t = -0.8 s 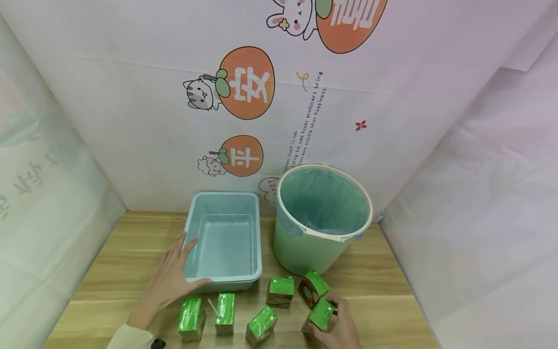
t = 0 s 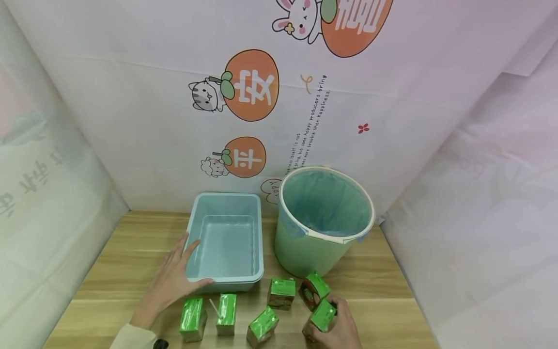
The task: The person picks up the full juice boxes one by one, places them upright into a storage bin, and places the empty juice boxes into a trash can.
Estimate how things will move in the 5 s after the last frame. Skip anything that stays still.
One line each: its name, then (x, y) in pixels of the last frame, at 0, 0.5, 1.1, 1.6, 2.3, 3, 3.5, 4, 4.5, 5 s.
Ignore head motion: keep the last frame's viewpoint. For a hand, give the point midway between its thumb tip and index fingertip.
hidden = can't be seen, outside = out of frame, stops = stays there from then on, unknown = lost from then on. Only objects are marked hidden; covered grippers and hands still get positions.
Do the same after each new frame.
green juice box: (321, 319) (336, 316) (283, 257) (237, 240) (209, 251) (202, 257) stops
right hand: (324, 313) (338, 309) (286, 252) (239, 233) (211, 251) (206, 258) (210, 248) (249, 254) (300, 271) (316, 282)

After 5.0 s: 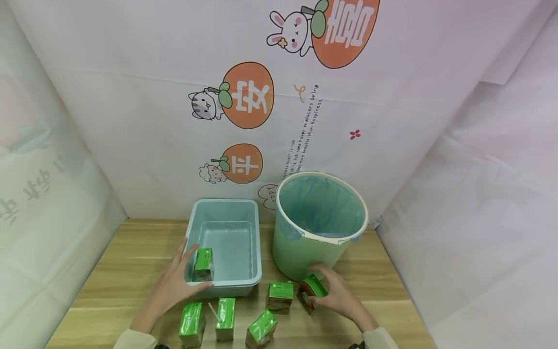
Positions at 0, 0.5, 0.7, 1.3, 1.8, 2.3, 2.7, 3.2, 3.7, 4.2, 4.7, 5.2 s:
green juice box: (311, 291) (313, 292) (313, 292) (313, 291) (313, 291) (319, 296) (321, 291) (305, 285) (274, 266) (247, 249) (234, 247) (226, 257)
right hand: (313, 283) (315, 292) (318, 290) (320, 288) (320, 290) (322, 295) (327, 288) (315, 282) (281, 262) (252, 242) (238, 241) (228, 253)

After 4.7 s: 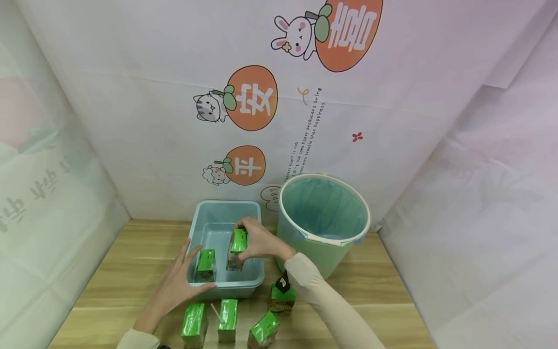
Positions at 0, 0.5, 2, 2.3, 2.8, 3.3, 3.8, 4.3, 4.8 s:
green juice box: (237, 247) (229, 257) (225, 267) stops
right hand: (241, 241) (231, 254) (241, 260) (257, 268) (278, 285) (284, 294) stops

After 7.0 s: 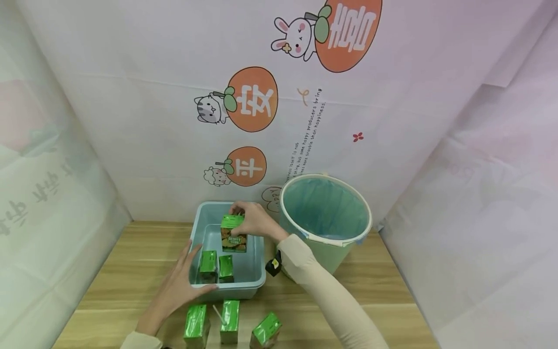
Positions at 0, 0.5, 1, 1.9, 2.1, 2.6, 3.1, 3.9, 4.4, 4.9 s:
green juice box: (233, 233) (220, 228) (216, 234) (215, 244) stops
right hand: (235, 225) (222, 221) (218, 228) (220, 244) (220, 245) (228, 241) (239, 250) (257, 294) (265, 337) (266, 338)

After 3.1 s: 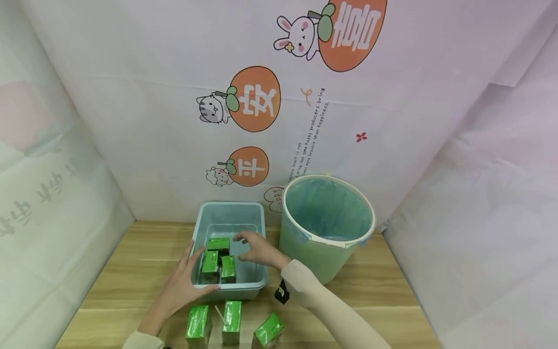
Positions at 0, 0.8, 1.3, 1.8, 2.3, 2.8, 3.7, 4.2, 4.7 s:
green juice box: (268, 333) (268, 333) (268, 334) (268, 334) (267, 334) (273, 324) (266, 283) (256, 256) (249, 243)
right hand: (241, 250) (258, 296) (266, 339) (268, 339) (267, 339) (275, 323) (268, 280) (259, 250) (249, 236)

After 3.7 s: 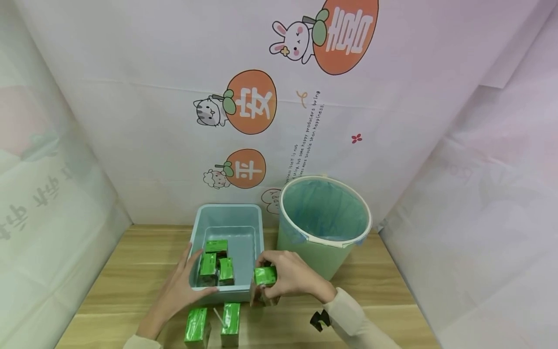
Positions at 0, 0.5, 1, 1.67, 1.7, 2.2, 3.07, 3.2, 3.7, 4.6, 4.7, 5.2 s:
green juice box: (264, 283) (254, 257) (247, 244) (244, 240) (244, 240) (242, 249) (242, 256) stops
right hand: (266, 280) (257, 251) (247, 237) (243, 233) (243, 233) (242, 244) (241, 253) (240, 254) (239, 251) (249, 221) (252, 219) (288, 211)

